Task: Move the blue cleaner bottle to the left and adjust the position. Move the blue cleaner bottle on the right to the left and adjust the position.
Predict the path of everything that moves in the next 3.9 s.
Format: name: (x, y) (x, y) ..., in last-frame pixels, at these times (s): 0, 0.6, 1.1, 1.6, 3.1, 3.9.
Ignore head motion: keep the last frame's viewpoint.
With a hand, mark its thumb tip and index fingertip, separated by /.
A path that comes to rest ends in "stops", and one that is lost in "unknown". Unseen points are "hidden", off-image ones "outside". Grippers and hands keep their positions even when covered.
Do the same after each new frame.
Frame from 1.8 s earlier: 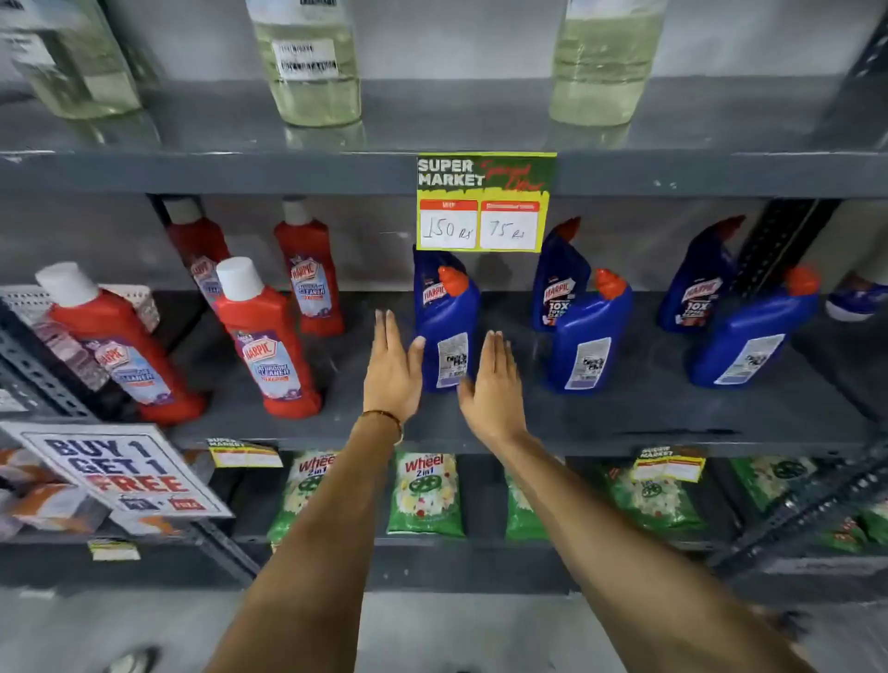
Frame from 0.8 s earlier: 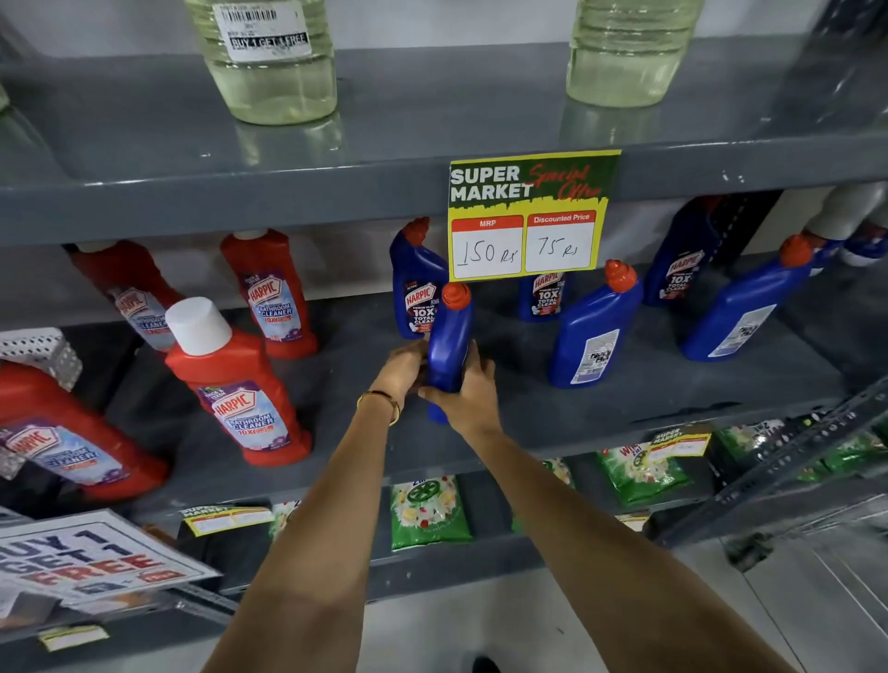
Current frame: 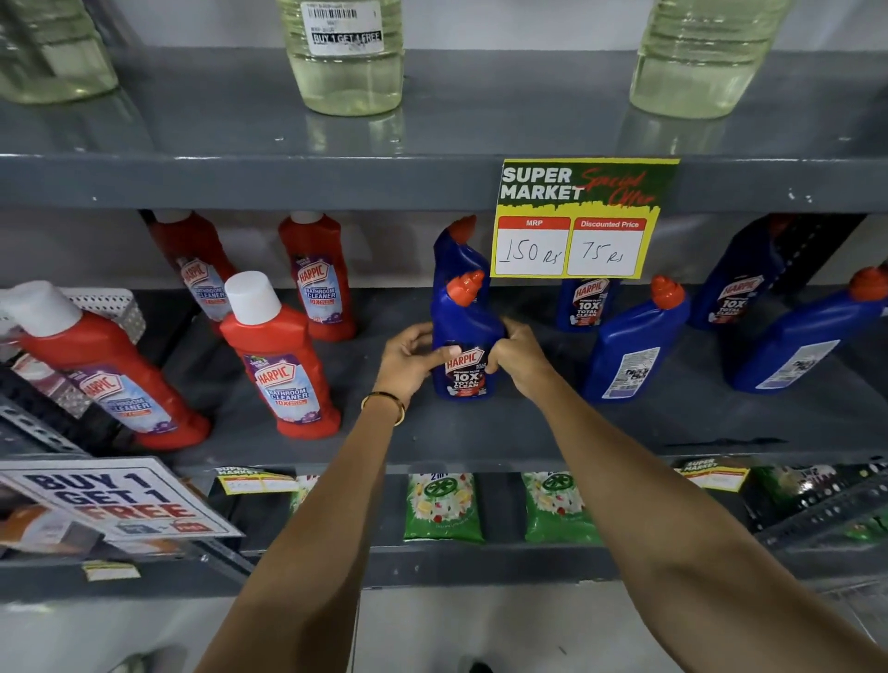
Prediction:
blue Harpic cleaner bottle: (465, 341) (465, 363) stops
left hand: (457, 352)/(445, 328) (457, 371)/(447, 348) (451, 388)/(434, 386) (582, 349)/(570, 354) (638, 361)/(599, 327) (657, 369)/(651, 382)
right hand: (486, 373)/(475, 332) (484, 392)/(475, 351) (515, 384)/(520, 355) (651, 380)/(659, 363) (645, 378)/(624, 340) (695, 367)/(720, 348)

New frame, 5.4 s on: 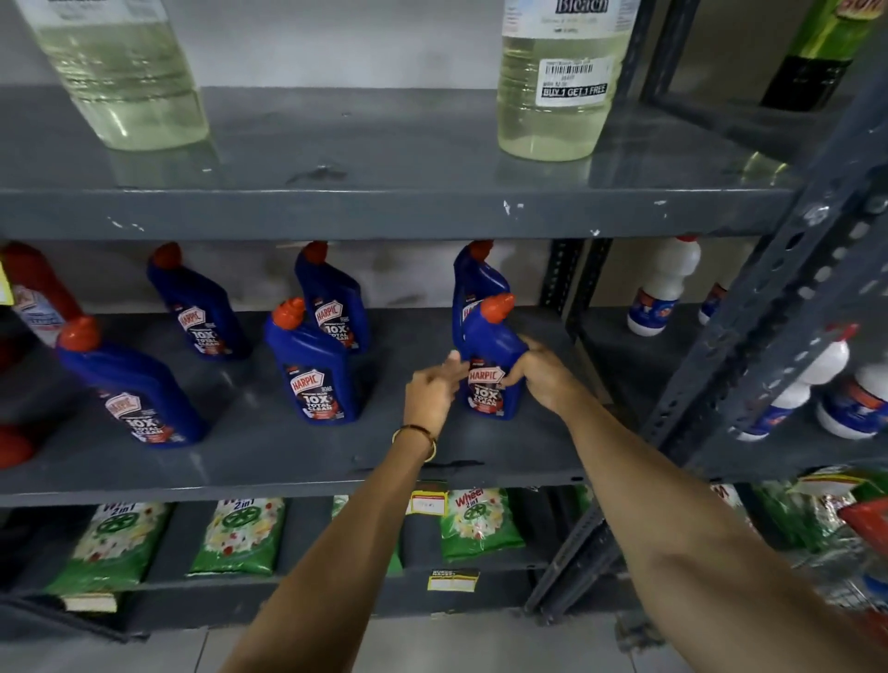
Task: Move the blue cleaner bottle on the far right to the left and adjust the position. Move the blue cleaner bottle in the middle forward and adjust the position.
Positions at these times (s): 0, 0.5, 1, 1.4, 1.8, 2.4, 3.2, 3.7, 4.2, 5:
blue Harpic cleaner bottle: (490, 361) (490, 357) (491, 358) (491, 364) (491, 376) stops
left hand: (465, 354)/(478, 370) (459, 369)/(452, 356) (460, 359)/(486, 368) (456, 370)/(484, 377) (456, 383)/(481, 391) (458, 392)/(483, 395) (458, 395)/(477, 404) (288, 418)/(313, 425) (240, 388)/(283, 398) (259, 389)/(300, 391)
right hand: (503, 388)/(486, 344) (509, 385)/(495, 350) (521, 358)/(500, 364) (527, 374)/(507, 383) (526, 389)/(509, 398) (521, 394)/(504, 401) (521, 398)/(510, 407) (398, 430)/(422, 440) (338, 388)/(368, 408) (353, 388)/(360, 407)

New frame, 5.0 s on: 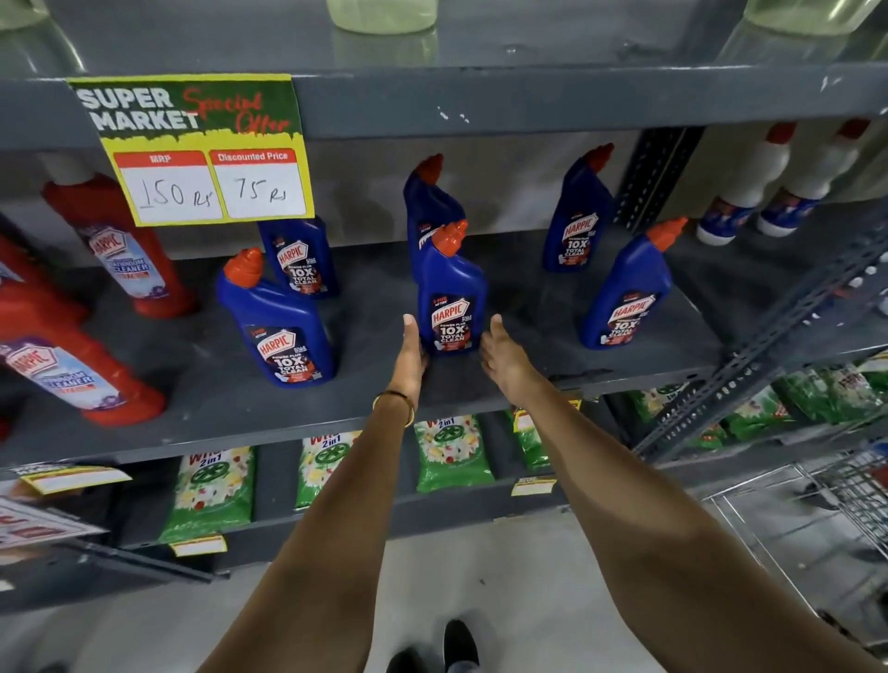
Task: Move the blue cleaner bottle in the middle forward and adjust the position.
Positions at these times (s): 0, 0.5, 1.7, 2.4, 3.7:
left hand: (412, 317)/(434, 319) (416, 333)/(434, 332) (286, 367)/(314, 369) (237, 352)/(279, 354) (240, 357)/(278, 357)
right hand: (488, 311)/(475, 333) (489, 326)/(484, 341) (400, 365)/(404, 374) (331, 344)/(339, 361) (326, 351)/(329, 365)

